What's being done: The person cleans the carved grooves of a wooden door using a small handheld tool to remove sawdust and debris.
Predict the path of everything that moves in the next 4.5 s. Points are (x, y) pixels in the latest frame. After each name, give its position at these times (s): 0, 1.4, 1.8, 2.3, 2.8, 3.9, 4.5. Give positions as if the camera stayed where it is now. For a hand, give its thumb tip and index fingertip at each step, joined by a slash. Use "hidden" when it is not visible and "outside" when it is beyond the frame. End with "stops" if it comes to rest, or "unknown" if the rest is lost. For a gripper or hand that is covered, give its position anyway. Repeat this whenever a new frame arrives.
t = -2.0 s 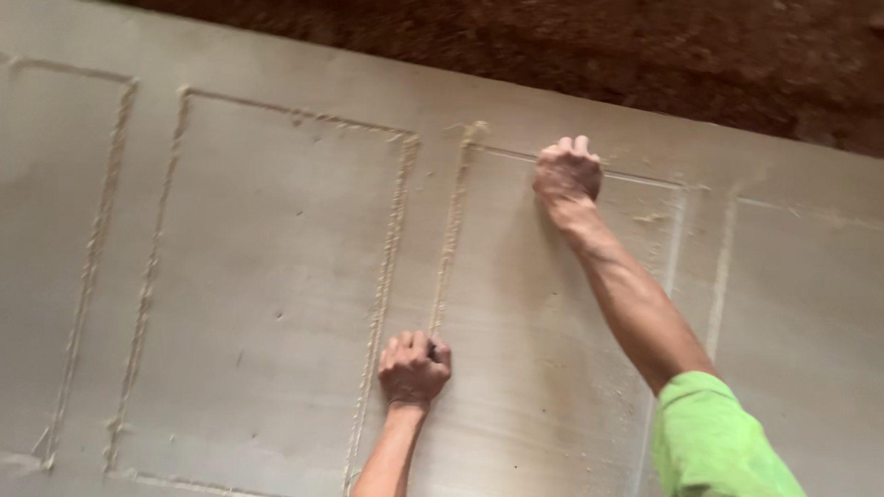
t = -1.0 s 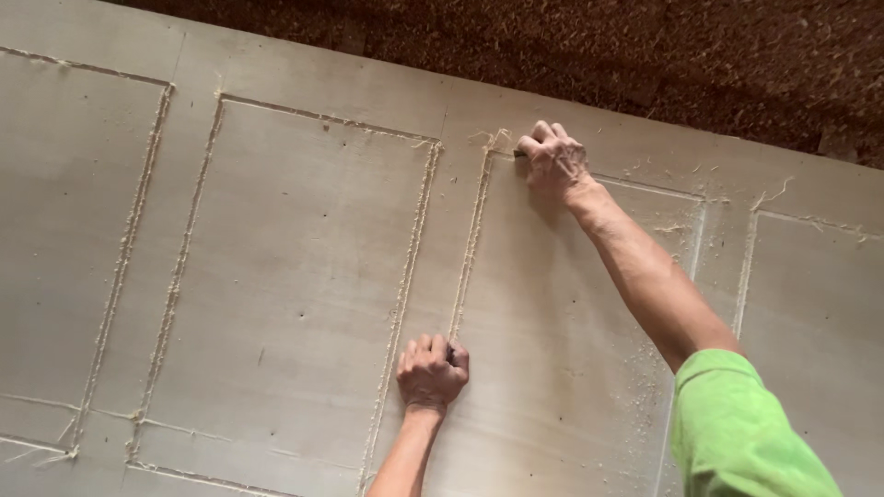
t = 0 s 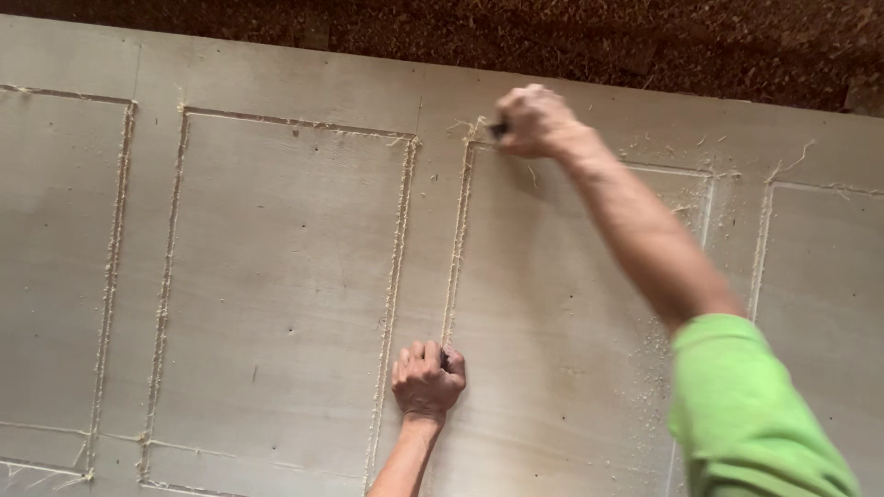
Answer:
small dark folded sandpaper: (499, 130) (731, 175) (731, 212) (682, 496) (506, 485) (514, 377) (513, 312)
small dark sandpaper piece: (445, 358) (453, 360) (451, 361) (440, 366) (438, 384) (218, 394) (210, 378)
left hand: (446, 348)/(438, 359) (456, 351)/(447, 363) (456, 352)/(447, 365) (446, 358)/(439, 365) (436, 379)/(430, 378) (224, 388)/(215, 399) (220, 370)/(212, 386)
right hand: (498, 136)/(514, 136) (739, 174)/(743, 182) (728, 230)/(730, 225) (679, 494)/(685, 490) (493, 479)/(513, 480) (491, 387)/(515, 391) (494, 322)/(517, 324)

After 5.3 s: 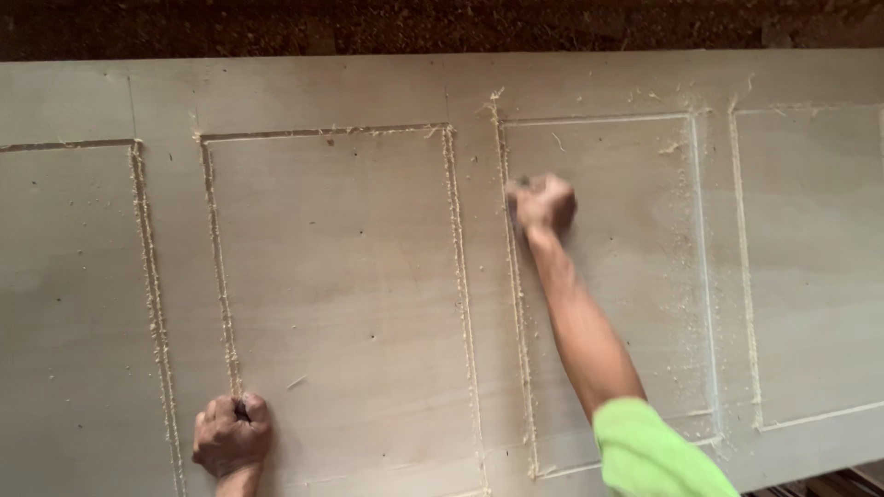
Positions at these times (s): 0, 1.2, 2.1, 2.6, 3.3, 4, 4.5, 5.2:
small dark folded sandpaper: (521, 185) (503, 132) (495, 137) (501, 167) (507, 116) (516, 178) (518, 148) (522, 232)
small dark sandpaper piece: (240, 409) (245, 414) (245, 421) (247, 415) (249, 416) (269, 412) stops
left hand: (245, 395)/(239, 410) (250, 396)/(245, 413) (253, 405)/(248, 423) (252, 403)/(246, 420) (253, 405)/(249, 424) (267, 398)/(264, 410) stops
right hand: (505, 183)/(525, 182) (499, 111)/(509, 112) (498, 162)/(505, 136) (507, 185)/(507, 156) (530, 138)/(517, 119) (530, 184)/(523, 170) (543, 158)/(530, 140) (549, 252)/(536, 230)

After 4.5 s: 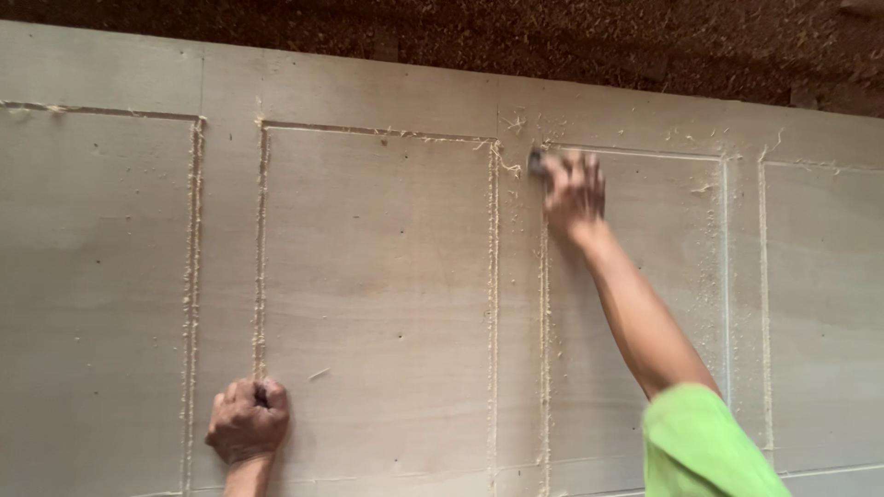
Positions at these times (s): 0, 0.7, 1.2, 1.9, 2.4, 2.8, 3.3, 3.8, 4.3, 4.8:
small dark folded sandpaper: (536, 163) (532, 244) (528, 342) (541, 478) outside (532, 424) (524, 380) (524, 252) (529, 167) (531, 140)
right hand: (559, 175)/(548, 157) (557, 267)/(546, 244) (538, 364)/(537, 334) (544, 487)/(545, 461) outside/(546, 476) (561, 449)/(540, 414) (548, 405)/(534, 379) (551, 277)/(532, 256) (547, 189)/(540, 167) (547, 167)/(541, 143)

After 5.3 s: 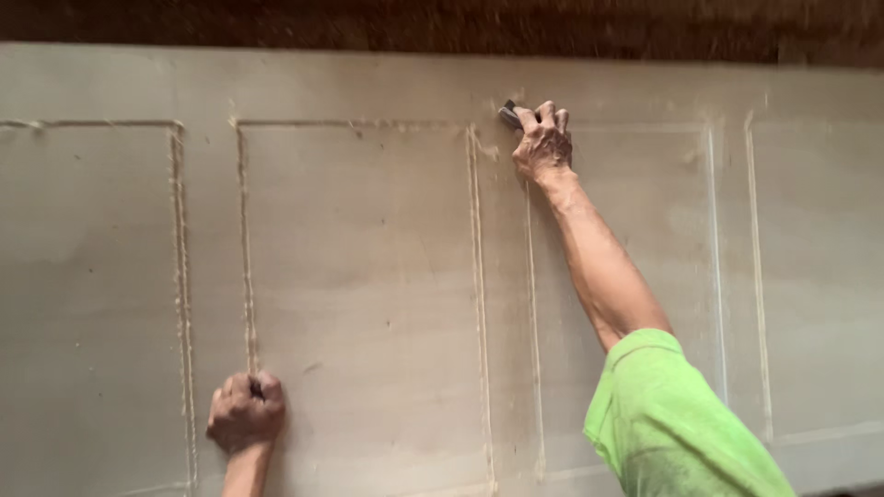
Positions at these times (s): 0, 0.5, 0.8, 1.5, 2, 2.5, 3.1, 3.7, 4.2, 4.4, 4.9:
small dark folded sandpaper: (510, 115) (526, 444) (523, 376) outside (547, 486) (538, 478) (524, 409) (512, 305) (513, 213) (506, 128) (509, 168)
small dark sandpaper piece: (256, 388) (249, 389) (242, 407) (249, 411) (249, 412) (244, 410) (236, 408) (232, 404) (238, 392) stops
left hand: (260, 377)/(256, 392) (253, 384)/(248, 396) (245, 410)/(243, 418) (250, 413)/(249, 420) (250, 414)/(248, 424) (247, 406)/(242, 419) (239, 399)/(233, 411) (235, 394)/(230, 409) (240, 383)/(235, 399) stops
right hand: (531, 143)/(520, 119) (551, 457)/(538, 425) (542, 406)/(533, 382) outside/(571, 482) (540, 478)/(546, 479) (532, 459)/(535, 466) (515, 395)/(523, 396) (505, 301)/(513, 305) (504, 207)/(514, 211) (506, 132)/(509, 147) (501, 159)/(507, 161)

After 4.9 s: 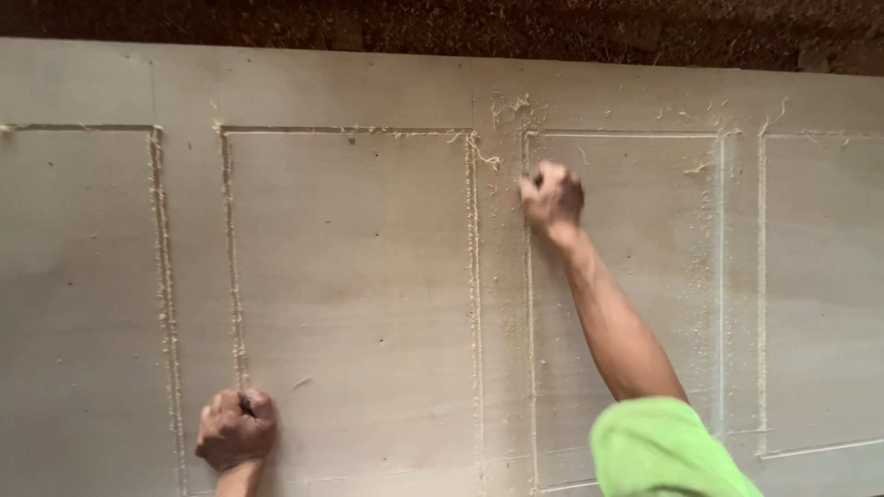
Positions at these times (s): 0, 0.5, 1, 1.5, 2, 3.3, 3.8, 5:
small dark folded sandpaper: (533, 179) (532, 291) (527, 360) (547, 394) (555, 417) (546, 381) (544, 306) (540, 180)
small dark sandpaper piece: (246, 405) (243, 401) (244, 406) (246, 419) (253, 422) (250, 421) (251, 414) (262, 405)
left hand: (248, 392)/(241, 407) (247, 392)/(241, 407) (249, 398)/(243, 413) (250, 409)/(246, 426) (259, 415)/(253, 428) (255, 414)/(249, 426) (257, 403)/(250, 421) (262, 394)/(258, 407)
right hand: (525, 170)/(530, 172) (526, 277)/(534, 288) (521, 341)/(530, 350) (537, 388)/(546, 396) (548, 418)/(555, 428) (543, 378)/(547, 380) (538, 297)/(545, 300) (548, 169)/(544, 176)

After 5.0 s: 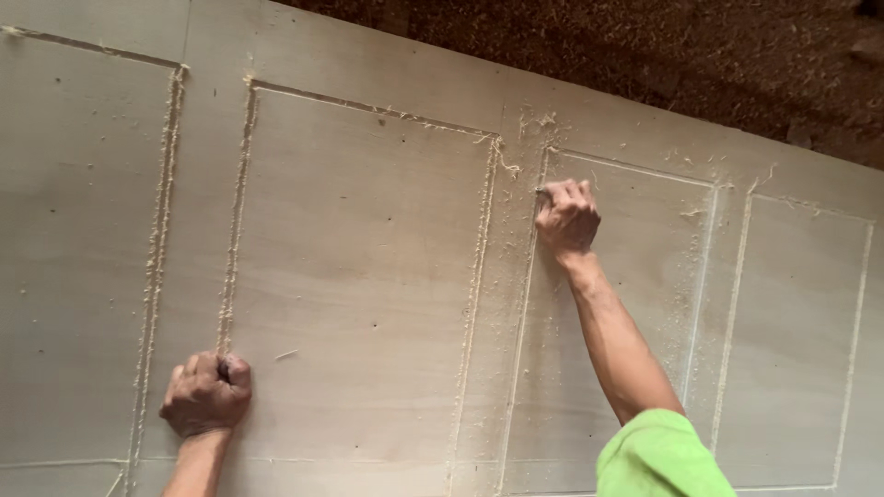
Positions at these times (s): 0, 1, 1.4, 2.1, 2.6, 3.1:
small dark folded sandpaper: (541, 192) (552, 167) (542, 130) (530, 231) (531, 260) (532, 286)
small dark sandpaper piece: (224, 370) (214, 350) (202, 357) (210, 361) stops
left hand: (226, 359)/(219, 372) (223, 340)/(214, 357) (213, 340)/(204, 358) (215, 347)/(206, 363) stops
right hand: (551, 183)/(546, 189) (564, 174)/(557, 167) (554, 134)/(549, 135) (536, 220)/(534, 223) (530, 274)/(527, 258) (528, 295)/(531, 286)

